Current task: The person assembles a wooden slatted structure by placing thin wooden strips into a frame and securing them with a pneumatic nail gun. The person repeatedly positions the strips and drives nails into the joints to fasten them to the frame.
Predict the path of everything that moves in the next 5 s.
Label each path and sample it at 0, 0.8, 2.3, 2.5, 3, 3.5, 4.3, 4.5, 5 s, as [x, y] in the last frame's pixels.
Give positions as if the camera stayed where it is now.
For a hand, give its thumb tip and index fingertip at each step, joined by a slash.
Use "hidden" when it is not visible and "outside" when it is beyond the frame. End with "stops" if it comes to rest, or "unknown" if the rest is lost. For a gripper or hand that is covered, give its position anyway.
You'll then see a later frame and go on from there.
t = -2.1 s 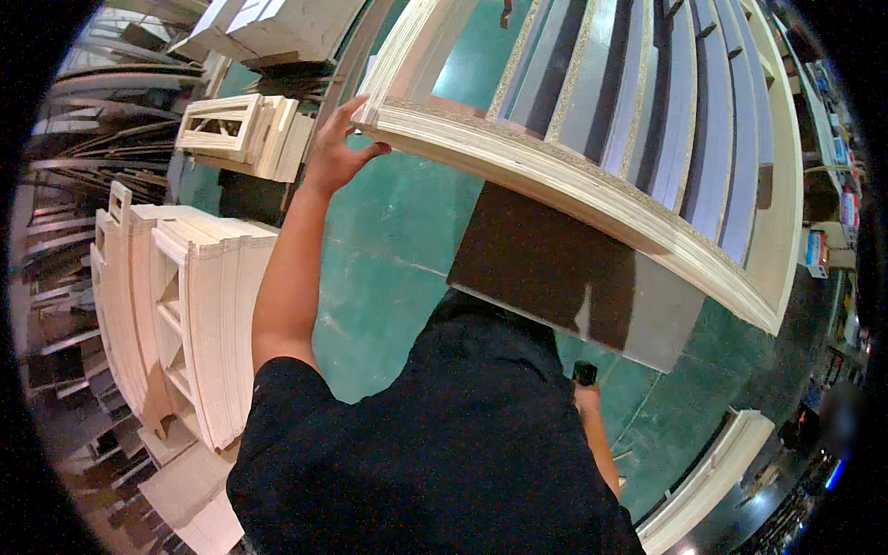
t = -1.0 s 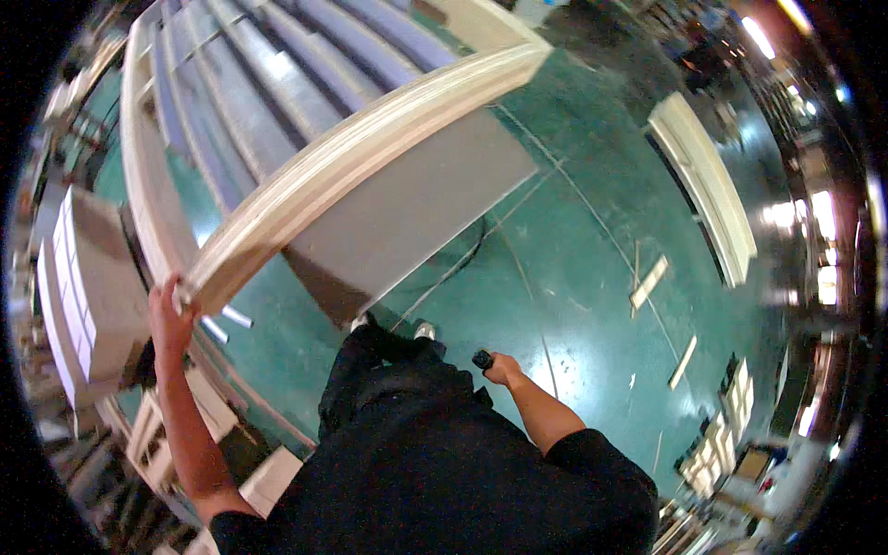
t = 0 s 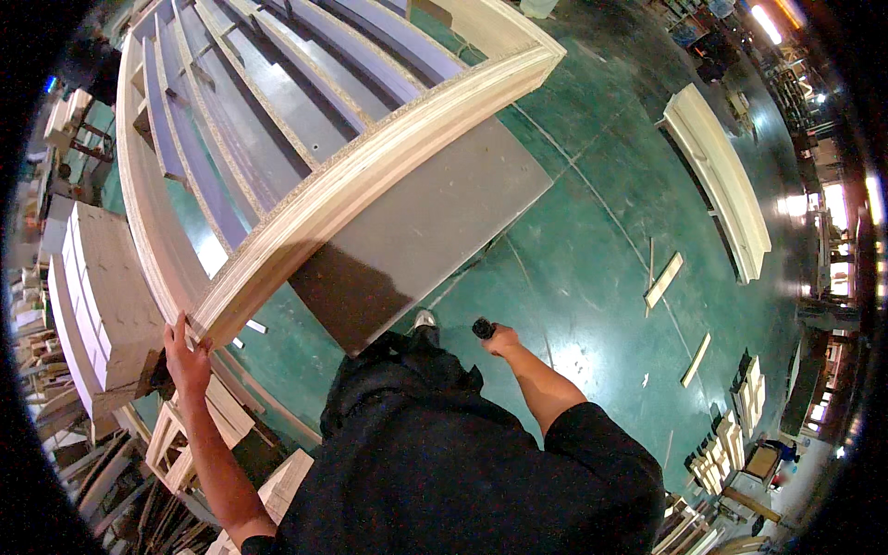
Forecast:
yellow and black pneumatic nail gun: [483, 330] [482, 339] [284, 387] [249, 364] [238, 358] [228, 352] stops
left hand: [202, 344]/[180, 311] [201, 344]/[185, 308] [208, 313]/[216, 286] [208, 312]/[219, 288] [212, 316]/[217, 291] [212, 308]/[221, 289] [214, 315]/[229, 305] [211, 310]/[233, 304] [206, 313]/[226, 315]
right hand: [483, 343]/[488, 335] [479, 351]/[484, 338] [270, 381]/[277, 378] [239, 368]/[249, 359] [225, 357]/[249, 349] [218, 350]/[234, 345] [219, 347]/[236, 341] [217, 348]/[232, 341] [216, 356]/[230, 345]

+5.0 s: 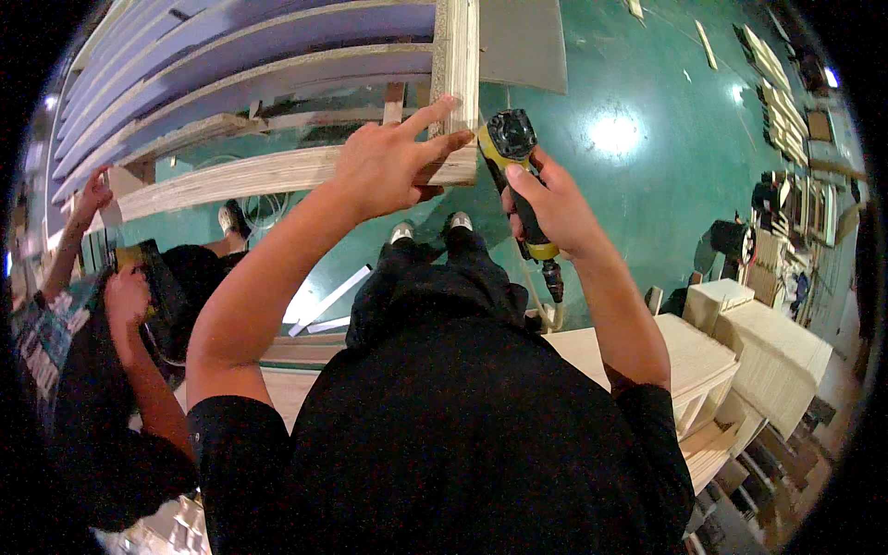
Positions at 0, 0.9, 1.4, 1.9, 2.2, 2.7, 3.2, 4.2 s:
yellow and black pneumatic nail gun: [511, 153] [524, 125] [549, 142] [528, 151] [509, 160] [584, 126] [515, 118] [588, 145]
left hand: [424, 186]/[465, 135] [421, 188]/[461, 138] [422, 187]/[460, 139] [428, 184]/[466, 137] [426, 187]/[467, 136] [447, 167]/[476, 136] [431, 182]/[469, 157] [441, 211]/[492, 192]
right hand: [511, 163]/[502, 153] [541, 147]/[524, 147] [544, 148]/[533, 142] [515, 159]/[510, 152] [503, 170]/[497, 165] [575, 177]/[568, 148] [532, 167]/[514, 132] [575, 194]/[580, 173]

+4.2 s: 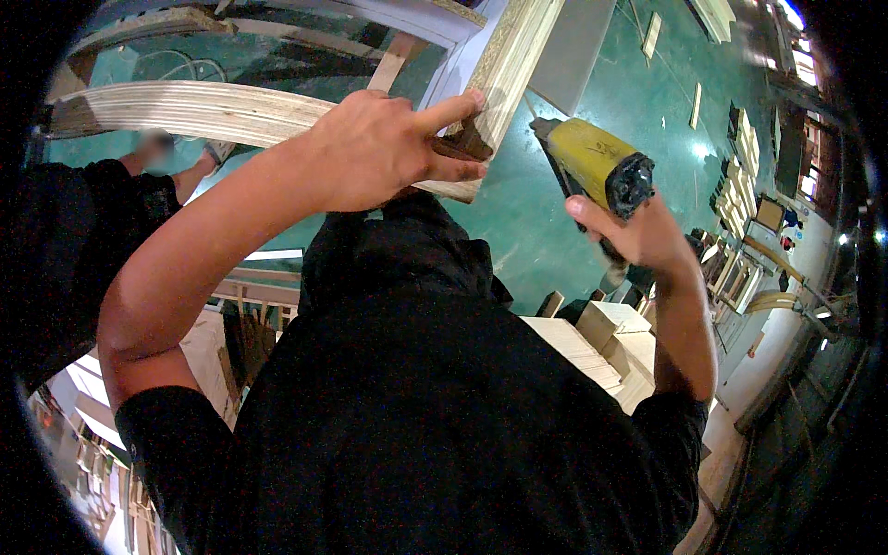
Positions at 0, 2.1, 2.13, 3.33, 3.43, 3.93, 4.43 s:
yellow and black pneumatic nail gun: [594, 164] [531, 211] [531, 207] [530, 181] [522, 183] [518, 188] [526, 196]
left hand: [408, 169]/[474, 169] [407, 185]/[460, 188] [408, 185]/[459, 188] [423, 196]/[459, 197] [427, 193]/[460, 188] [433, 189]/[454, 193] [422, 180]/[452, 195]
right hand: [565, 206]/[570, 184] [525, 250]/[534, 182] [522, 250]/[529, 179] [539, 236]/[521, 151] [530, 243]/[511, 167] [526, 240]/[511, 183] [539, 249]/[523, 189]

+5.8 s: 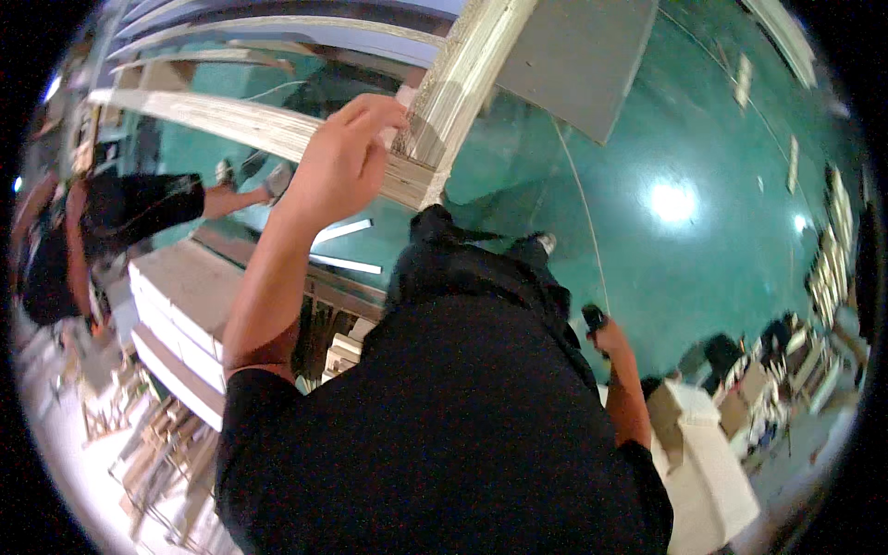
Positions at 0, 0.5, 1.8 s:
yellow and black pneumatic nail gun: [595, 321] [705, 231] hidden
left hand: [377, 140]/[402, 122] [657, 252]/[662, 248] unknown
right hand: [588, 333]/[594, 321] [705, 243]/[706, 228] unknown

